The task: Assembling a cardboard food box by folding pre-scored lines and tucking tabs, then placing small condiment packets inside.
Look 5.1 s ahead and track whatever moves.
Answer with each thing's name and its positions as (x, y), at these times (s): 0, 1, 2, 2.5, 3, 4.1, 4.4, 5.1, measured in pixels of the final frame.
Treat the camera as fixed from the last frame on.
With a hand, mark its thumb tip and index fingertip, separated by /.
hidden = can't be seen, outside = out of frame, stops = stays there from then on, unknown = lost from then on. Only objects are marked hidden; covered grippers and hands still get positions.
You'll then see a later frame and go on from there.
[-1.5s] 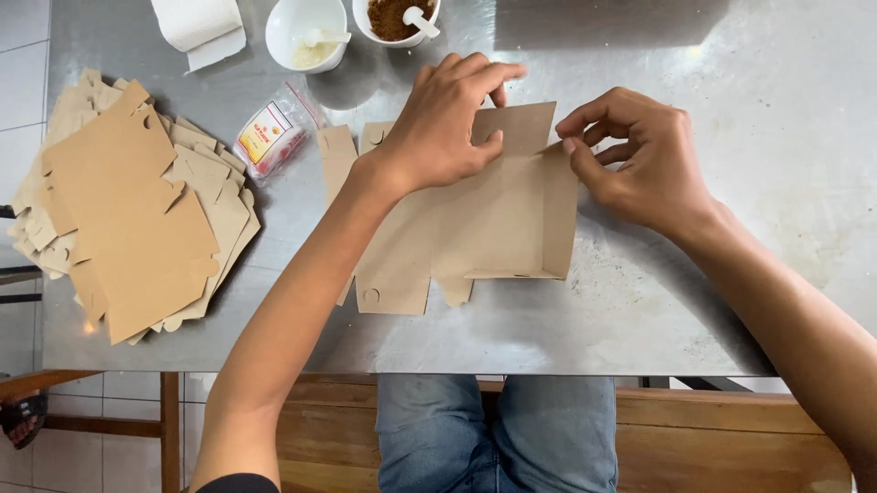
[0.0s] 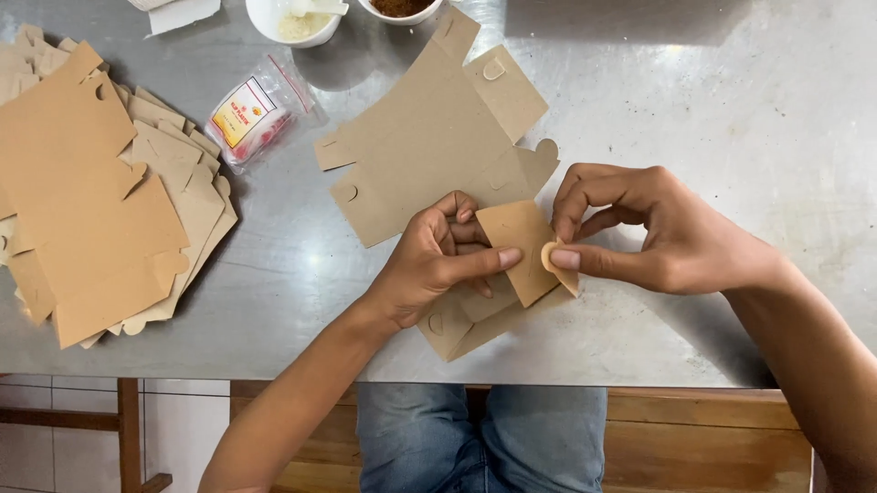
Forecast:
brown cardboard food box: (459, 192) (463, 193) (447, 196) (443, 269) (472, 302) (487, 261) (487, 247) (498, 252)
left hand: (514, 257)/(460, 227) (520, 268)/(452, 244) (517, 231)/(512, 234) (538, 221)/(543, 220) (523, 218)/(528, 196) (469, 136)/(463, 181) (433, 104)/(386, 161) (443, 113)/(454, 110)
right hand: (556, 258)/(565, 257) (545, 292)/(579, 303) (547, 266)/(533, 262) (587, 191)/(558, 193) (579, 212)/(540, 177) (624, 146)/(557, 132) (630, 164)/(632, 148) (595, 276)/(601, 259)

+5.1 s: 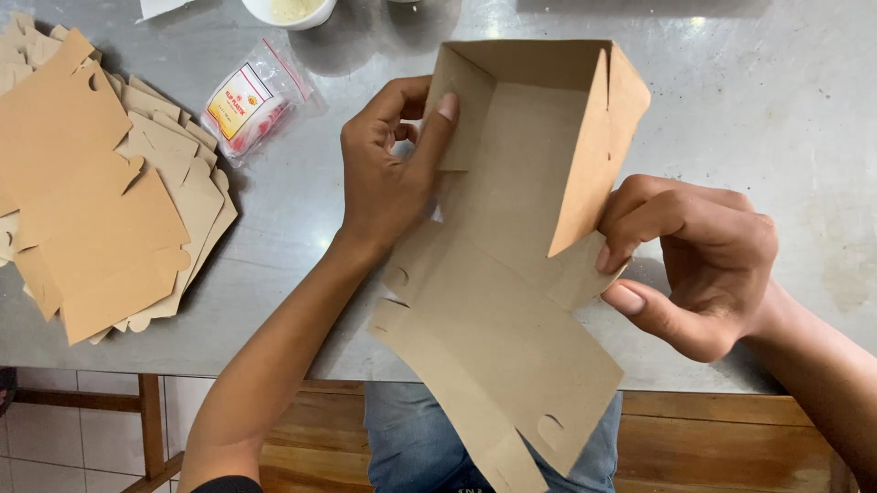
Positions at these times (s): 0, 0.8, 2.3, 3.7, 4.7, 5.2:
brown cardboard food box: (507, 253) (491, 277) (505, 244) (512, 164) (462, 52) (430, 106)
left hand: (447, 101)/(460, 98) (498, 200)/(511, 201) (519, 224)/(515, 194) (551, 269)/(574, 269) (446, 149)/(506, 116) (456, 116)/(452, 50)
right hand: (612, 281)/(620, 263) (550, 289)/(568, 272) (584, 188)/(607, 164) (696, 86)/(585, 108) (500, 203)/(576, 33) (489, 192)/(504, 132)

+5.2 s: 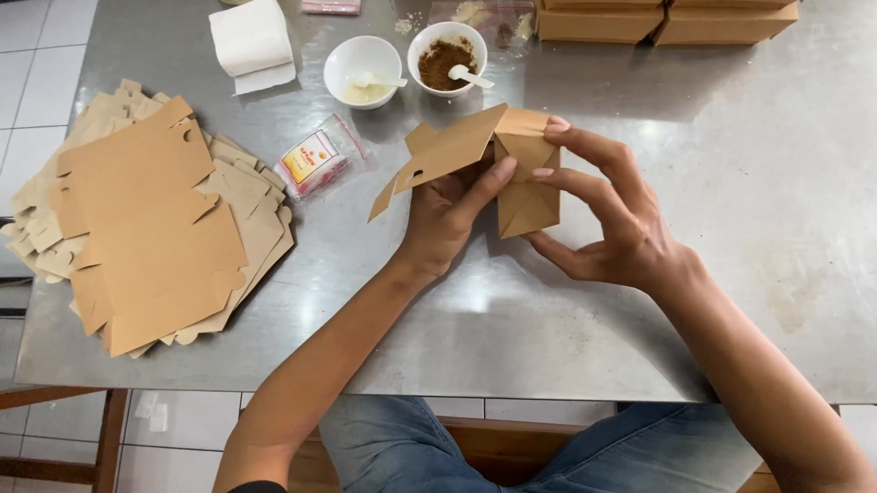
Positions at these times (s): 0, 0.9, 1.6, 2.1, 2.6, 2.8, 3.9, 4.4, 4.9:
left hand: (505, 164)/(501, 125) (527, 186)/(514, 183) (525, 186)/(512, 160) (517, 175)/(497, 148) (515, 176)/(497, 143) (517, 179)/(493, 134) (519, 217)/(519, 199) (498, 208)/(512, 200) (508, 176)/(497, 191)
right hand: (522, 221)/(543, 172) (555, 170)/(569, 173) (565, 171)/(583, 168) (553, 194)/(583, 145) (512, 220)/(567, 120) (517, 210)/(562, 128) (532, 211)/(539, 201) (586, 172)/(587, 172) (583, 184)/(579, 183)

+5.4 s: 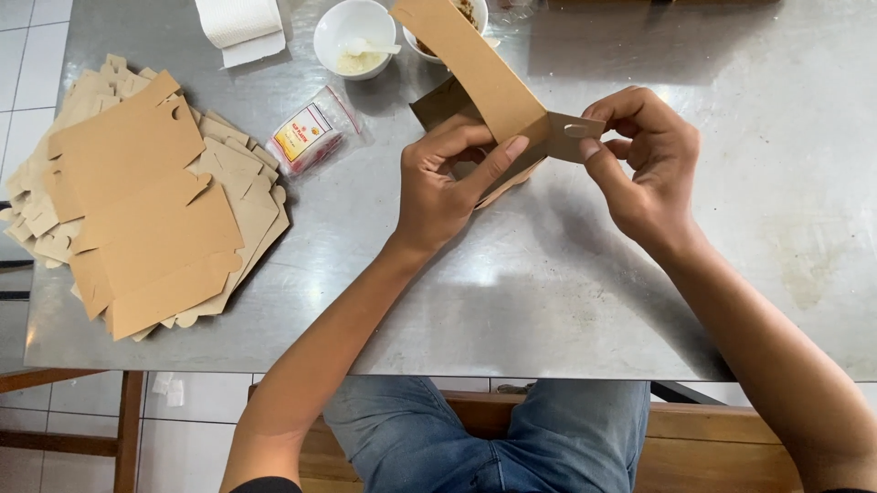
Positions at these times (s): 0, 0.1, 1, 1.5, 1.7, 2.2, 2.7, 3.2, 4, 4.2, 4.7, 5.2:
brown cardboard food box: (491, 110) (487, 107) (471, 104) (464, 111) (450, 121) (457, 112) (462, 110) (477, 112) (563, 142) (581, 135) (601, 133) (603, 132)
left hand: (520, 146)/(516, 142) (515, 146)/(516, 138) (526, 161)/(522, 150) (525, 163)/(522, 151) (524, 162)/(523, 152) (536, 171)/(516, 154) (524, 164)/(521, 168) (533, 170)/(522, 161) (468, 124)/(480, 109) (486, 128)/(497, 105) (509, 159)/(512, 130) (529, 171)/(513, 151)
right hand: (592, 143)/(593, 132) (575, 146)/(584, 141) (546, 147)/(556, 139) (537, 154)/(543, 139) (540, 156)/(533, 137) (536, 155)/(532, 152) (530, 163)/(567, 129) (536, 164)/(564, 117) (665, 101)/(703, 69) (563, 168)/(561, 167) (566, 145)/(578, 148) (550, 160)/(568, 164)

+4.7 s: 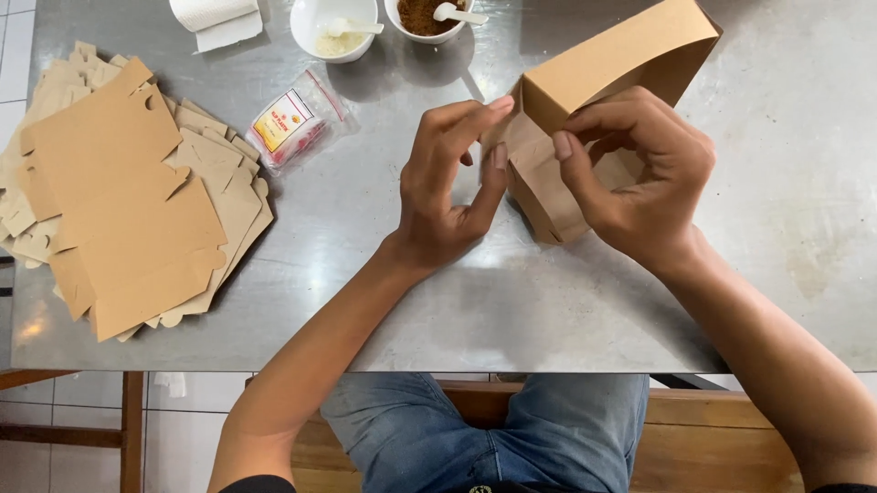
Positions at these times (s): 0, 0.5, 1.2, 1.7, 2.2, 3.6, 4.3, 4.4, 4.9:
brown cardboard food box: (596, 116) (598, 115) (604, 116) (603, 119) (597, 122) (527, 147) (509, 153) (499, 154) (493, 145)
left hand: (498, 147)/(499, 115) (518, 159)/(500, 138) (513, 150)/(504, 141) (516, 150)/(515, 130) (500, 134)/(481, 114) (431, 91)/(435, 93) (433, 97)/(405, 133) (420, 93)/(441, 81) (417, 79)/(422, 43)
right hand: (558, 130)/(571, 132) (542, 146)/(561, 150) (535, 155)/(548, 146) (529, 155)/(544, 143) (536, 158)/(522, 128) (476, 255)/(466, 245) (489, 246)/(469, 244) (487, 251)/(470, 253) (485, 242)/(461, 239)

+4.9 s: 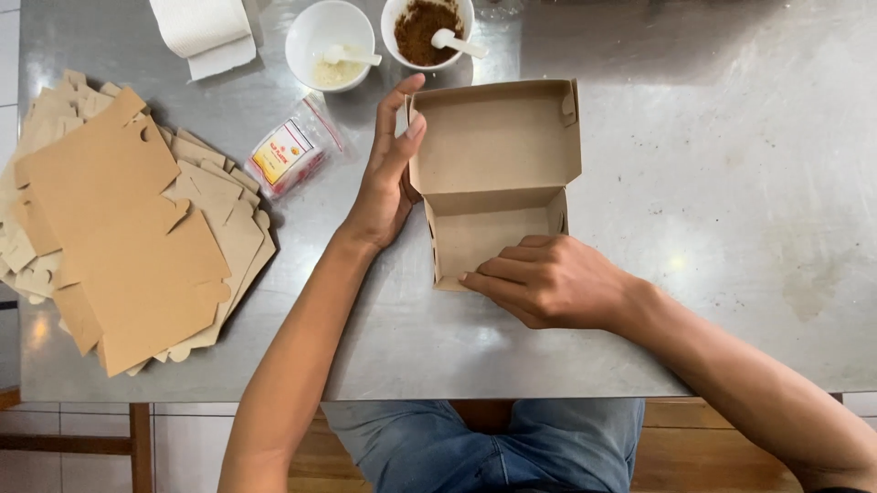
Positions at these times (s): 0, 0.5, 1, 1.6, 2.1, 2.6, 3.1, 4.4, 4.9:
brown cardboard food box: (496, 185) (491, 200) (485, 202) (485, 203) (484, 205) (485, 199) (479, 180) (493, 208) (482, 206)
small clear packet of white powder: hidden outside outside outside outside outside (563, 76) (435, 137) (450, 141)
small clear packet of brown powder: hidden outside outside outside outside hidden hidden (448, 261) (430, 328)
left hand: (419, 124)/(423, 81) (420, 119)/(438, 109) (422, 126)/(437, 112) (420, 125)/(436, 116) (419, 124)/(435, 111) (421, 124)/(437, 109) (394, 121)/(407, 102) (424, 128)/(436, 135) (434, 133)/(451, 129)
right hand: (490, 278)/(466, 277) (564, 29)/(546, 23) (516, 17)/(507, 6) (542, 5)/(541, 6) (475, 30)/(524, 21) outside (609, 83)/(597, 93) (502, 263)/(504, 257) (462, 326)/(443, 321)

